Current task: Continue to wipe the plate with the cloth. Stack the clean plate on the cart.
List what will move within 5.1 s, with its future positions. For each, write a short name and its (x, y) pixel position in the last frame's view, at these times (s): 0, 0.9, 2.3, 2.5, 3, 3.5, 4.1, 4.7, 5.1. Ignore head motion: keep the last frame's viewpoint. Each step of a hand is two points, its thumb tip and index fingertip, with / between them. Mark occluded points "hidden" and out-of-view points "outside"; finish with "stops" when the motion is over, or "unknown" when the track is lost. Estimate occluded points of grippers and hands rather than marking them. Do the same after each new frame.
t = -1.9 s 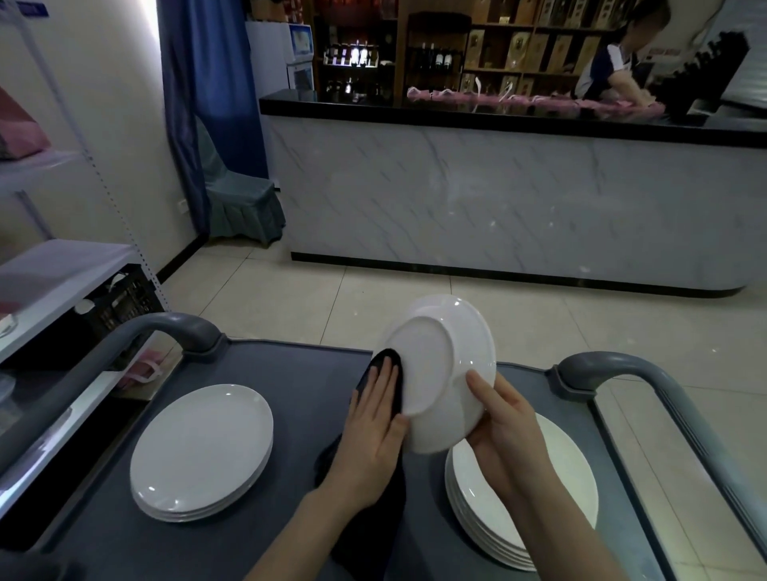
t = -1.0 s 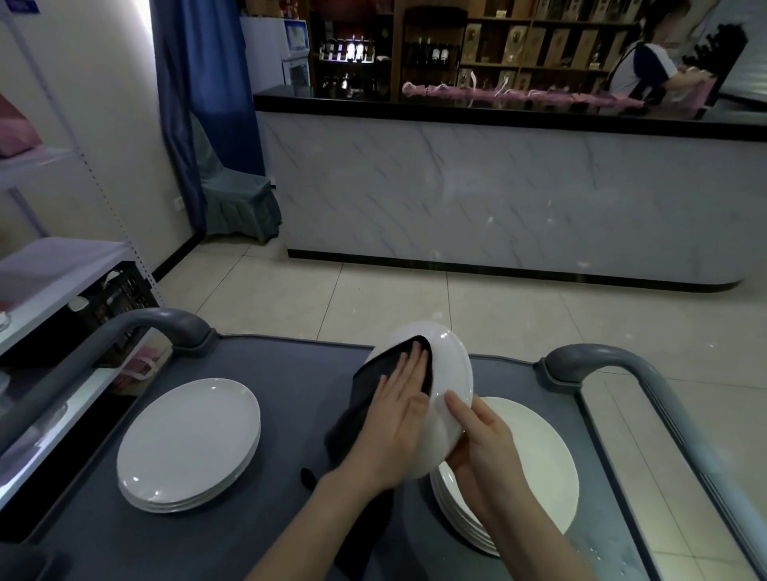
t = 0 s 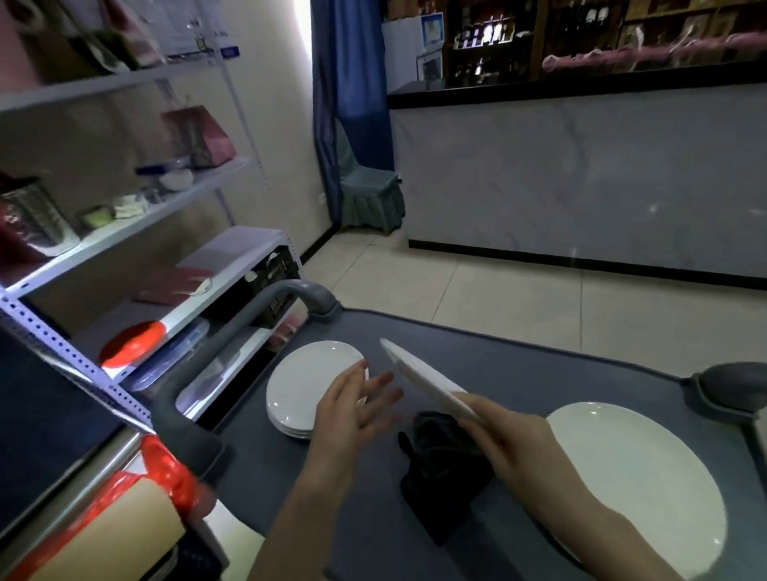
white round plate: (429, 380) (324, 376) (308, 386) stops
white round plate: (638, 485) (638, 485) (638, 485) (638, 485) (613, 481) (606, 474) (593, 474) (563, 456) (504, 414)
dark blue cloth: (443, 471) (443, 471) (443, 471) (443, 471) (443, 471) (443, 471) (455, 469) (444, 443) (415, 406)
left hand: (362, 368)/(373, 362) (280, 382)/(279, 356) (357, 376)/(364, 365) (463, 414)/(467, 403) (545, 474)/(545, 436) (531, 475)/(538, 437) (490, 425)/(487, 391) (465, 369)/(458, 375) (405, 312)/(400, 320)
right hand: (462, 421)/(443, 398) (372, 393)/(372, 376) (457, 413)/(458, 400) (583, 456)/(589, 440) (681, 532)/(716, 506) (687, 507)/(688, 484) (678, 474)/(668, 448) (638, 438)/(629, 417) (565, 384)/(559, 363)

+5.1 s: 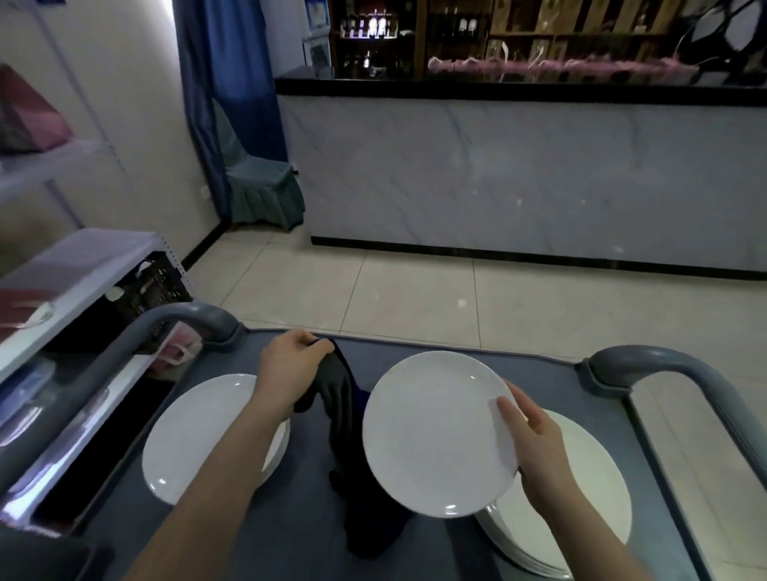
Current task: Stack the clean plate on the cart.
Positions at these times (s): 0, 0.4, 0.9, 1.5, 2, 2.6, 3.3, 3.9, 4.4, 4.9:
white round plate: (441, 434) (416, 421) (430, 430) (434, 419) (454, 407) (436, 417) (435, 425) (430, 423) (447, 472) (456, 482)
dark blue cloth: (351, 449) (311, 403) (394, 433) (397, 456) (401, 435) (378, 420) (381, 422) (385, 441) (384, 471) (391, 475)
left hand: (329, 340)/(324, 350) (328, 304)/(335, 315) (409, 449)/(407, 417) (447, 461)/(471, 413) (416, 439)/(447, 412) (419, 404)/(428, 362) (436, 400)/(447, 359) (469, 428)/(485, 386) (433, 383)/(446, 369) (447, 391)/(447, 379)
right hand: (500, 398)/(492, 378) (472, 379)/(461, 358) (488, 396)/(478, 375) (499, 389)/(480, 385) (524, 380)/(507, 379) (506, 390)/(487, 397) (505, 396)/(486, 390) (501, 393)/(479, 394) (466, 401)/(446, 386) (466, 395)/(454, 397)

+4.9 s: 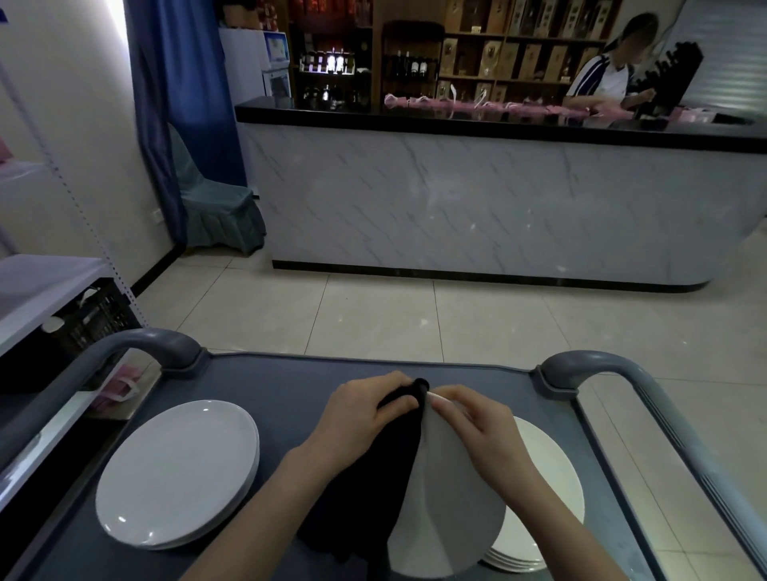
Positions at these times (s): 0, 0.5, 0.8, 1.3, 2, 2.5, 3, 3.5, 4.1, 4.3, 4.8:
white round plate: (429, 482) (431, 479) (425, 461) (427, 484) (420, 466) (417, 481) (411, 445) (406, 441) (401, 444) (403, 441) (396, 421)
dark blue cloth: (368, 482) (363, 484) (354, 483) (346, 491) (353, 482) (349, 491) (354, 488) (351, 482) (349, 496) (351, 491) (352, 488)
left hand: (417, 397)/(417, 387) (406, 397)/(399, 398) (391, 396)/(386, 385) (400, 410)/(394, 417) (386, 393)/(382, 401) (393, 412)/(380, 421) (357, 395)/(356, 399) (349, 397)/(341, 376) (339, 401)/(345, 395) (342, 405)/(348, 399) (333, 399)/(337, 395)
right hand: (434, 400)/(424, 402) (445, 400)/(433, 411) (463, 386)/(450, 388) (411, 402)/(430, 424) (428, 390)/(431, 413) (400, 407)/(413, 418) (441, 384)/(440, 400) (449, 387)/(460, 424) (431, 379)/(436, 405) (441, 384)/(438, 402) (449, 380)/(447, 412)

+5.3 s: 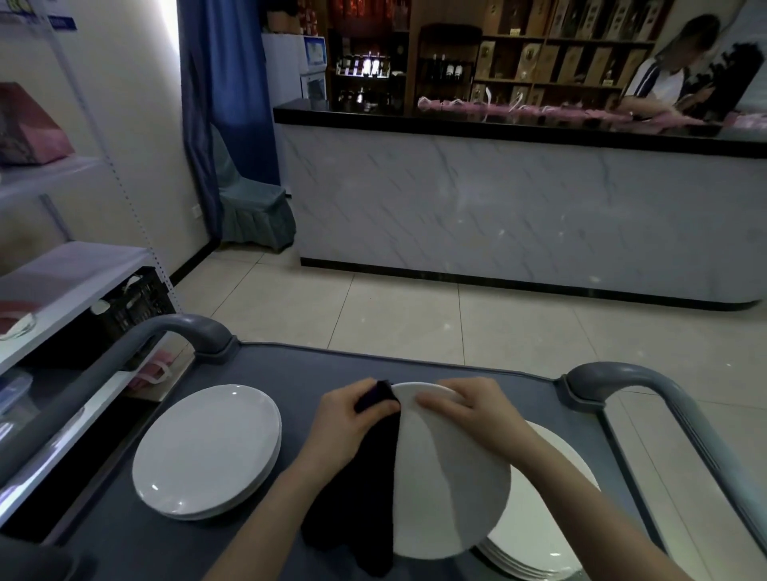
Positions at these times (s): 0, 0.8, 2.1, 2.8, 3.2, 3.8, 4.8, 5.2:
white round plate: (429, 470) (424, 439) (427, 460) (427, 464) (425, 452) (414, 429) (419, 429) (423, 474)
dark blue cloth: (356, 485) (367, 473) (364, 485) (359, 482) (362, 477) (356, 470) (360, 474) (346, 482)
left hand: (399, 401)/(390, 406) (375, 375)/(371, 387) (386, 390)/(377, 400) (384, 395)/(376, 409) (379, 393)/(377, 397) (355, 380)/(356, 388) (364, 379)/(370, 385) (380, 402)/(373, 412)
right hand: (417, 394)/(435, 417) (456, 375)/(466, 411) (438, 387)/(456, 414) (431, 388)/(445, 414) (434, 383)/(439, 404) (452, 363)/(451, 366) (455, 368)/(461, 399) (423, 389)/(423, 386)

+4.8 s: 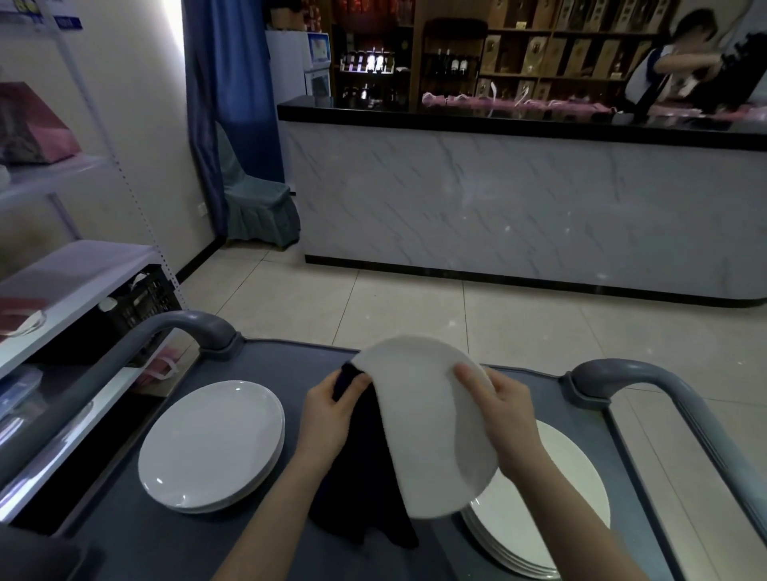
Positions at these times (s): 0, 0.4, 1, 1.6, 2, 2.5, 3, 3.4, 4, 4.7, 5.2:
white round plate: (421, 425) (424, 471) (424, 444) (407, 391) (393, 389) (412, 395) (425, 387) (431, 390) (435, 382) (487, 405) (515, 459)
dark blue cloth: (362, 470) (348, 477) (355, 475) (371, 468) (358, 465) (360, 448) (365, 441) (360, 431) (355, 433) (372, 455) (368, 473)
left hand: (366, 375)/(371, 382) (382, 398)/(375, 409) (365, 394)/(368, 401) (354, 398)/(359, 408) (328, 381)/(343, 399) (340, 374)/(341, 365) (441, 442)/(439, 390) (409, 416)/(394, 364) (412, 420)/(397, 371) (469, 460)/(450, 402) (440, 462)/(411, 416)
right hand: (457, 365)/(462, 396) (424, 386)/(425, 382) (441, 378)/(443, 395) (464, 379)/(451, 386) (421, 469)/(393, 429) (431, 425)/(422, 420) (458, 389)/(443, 383) (463, 397)/(447, 385) (464, 394)/(448, 382) (509, 411)/(488, 396) (526, 458)/(507, 443)

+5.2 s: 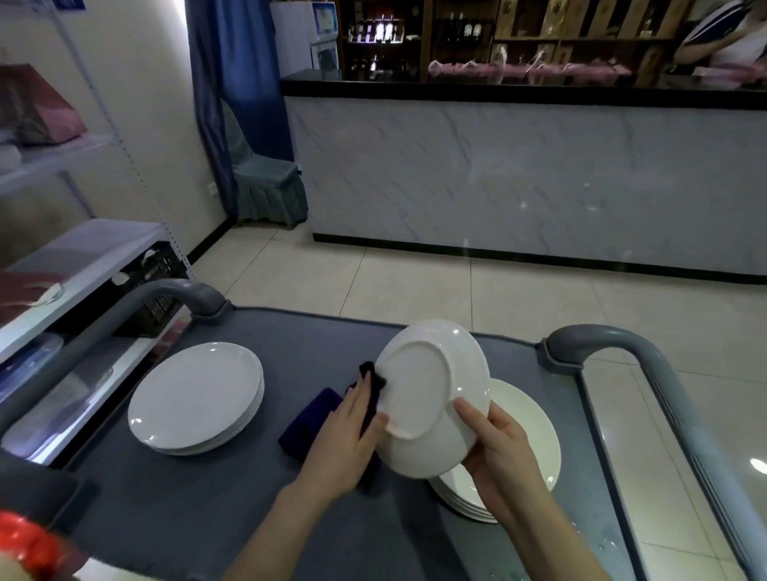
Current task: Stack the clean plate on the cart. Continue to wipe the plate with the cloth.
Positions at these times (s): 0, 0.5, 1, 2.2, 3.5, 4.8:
white round plate: (429, 398) (335, 397) (229, 396) (188, 392) stops
white round plate: (500, 444) (500, 444) (500, 444) (500, 444) (484, 445) (465, 428)
dark blue cloth: (332, 425) (338, 439) (338, 439) (338, 439) (338, 439) (345, 433)
left hand: (386, 411)/(368, 372) (302, 369)/(307, 360) (176, 399)/(182, 370) (141, 403)/(143, 379) (436, 434)/(433, 407) (355, 402)/(348, 384)
right hand: (456, 404)/(443, 392) (357, 436)/(335, 419) (286, 395)/(298, 362) (245, 406)/(225, 377) (531, 458)/(547, 424) (518, 407)/(512, 388)

